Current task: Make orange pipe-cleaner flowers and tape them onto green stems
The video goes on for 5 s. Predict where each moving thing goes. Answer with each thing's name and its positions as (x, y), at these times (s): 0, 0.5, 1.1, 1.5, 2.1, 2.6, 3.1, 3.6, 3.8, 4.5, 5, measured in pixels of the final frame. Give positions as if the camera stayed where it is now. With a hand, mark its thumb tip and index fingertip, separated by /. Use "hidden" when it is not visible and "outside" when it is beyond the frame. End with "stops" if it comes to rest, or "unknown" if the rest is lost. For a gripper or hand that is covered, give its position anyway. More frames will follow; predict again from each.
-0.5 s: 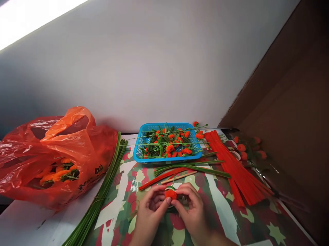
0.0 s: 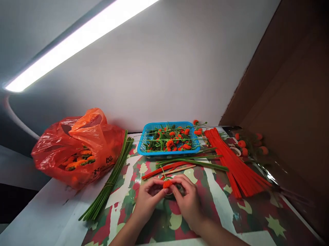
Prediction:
orange pipe-cleaner flower: (168, 184) (171, 182) (170, 183) (169, 184) (57, 158) hidden hidden hidden hidden hidden hidden
orange pipe cleaner: hidden hidden hidden hidden hidden hidden hidden (162, 167) (162, 167) (162, 159) (135, 206)
orange pipe cleaner: hidden hidden hidden hidden hidden hidden hidden hidden (165, 172) (165, 164) (130, 232)
left hand: (168, 189)/(166, 185) (172, 187)/(171, 183) (166, 179)/(169, 182) (168, 185)/(168, 181) (67, 156)/(60, 153) (111, 178)/(114, 172) (155, 179)/(154, 169) (145, 171)/(147, 173) (141, 172)/(142, 177) (152, 183)/(151, 165) (167, 181)/(159, 188)
right hand: (173, 185)/(169, 184) (174, 187)/(171, 185) (170, 192)/(168, 183) (170, 189)/(167, 182) (177, 179)/(173, 167) (182, 175)/(177, 167) (185, 170)/(180, 168) (184, 174)/(178, 175) (183, 173)/(177, 168) (181, 173)/(174, 169) (176, 203)/(169, 178)

